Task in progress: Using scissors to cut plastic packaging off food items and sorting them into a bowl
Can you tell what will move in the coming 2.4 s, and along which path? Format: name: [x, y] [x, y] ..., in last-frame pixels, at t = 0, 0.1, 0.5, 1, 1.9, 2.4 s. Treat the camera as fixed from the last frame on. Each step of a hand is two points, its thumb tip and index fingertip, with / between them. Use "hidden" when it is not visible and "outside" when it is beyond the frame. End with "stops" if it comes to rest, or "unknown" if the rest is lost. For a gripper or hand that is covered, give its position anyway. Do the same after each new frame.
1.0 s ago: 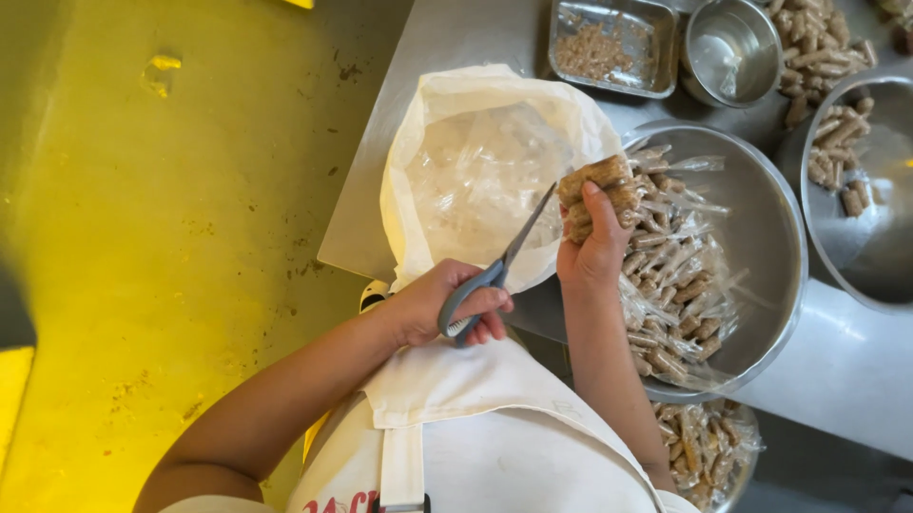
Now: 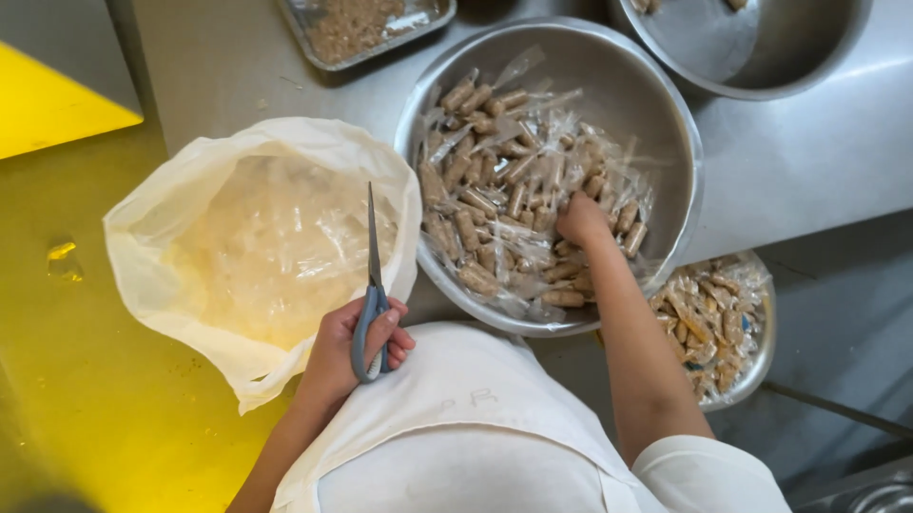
blue-handled scissors: [375, 289] [386, 276] [401, 277] stops
handful of brown food rolls: [541, 155] [552, 151] [591, 137] [584, 123] [567, 93] [618, 59]
left hand: [394, 311]/[402, 310] [407, 302]/[414, 301] [427, 296]/[429, 293] [430, 297]/[429, 291] [426, 305]/[426, 301] [432, 301]/[430, 294]
right hand: [560, 214]/[574, 213] [573, 200]/[585, 192] [584, 146]/[597, 138] [589, 155]/[598, 126] [571, 128]/[566, 96] [583, 89]/[619, 68]

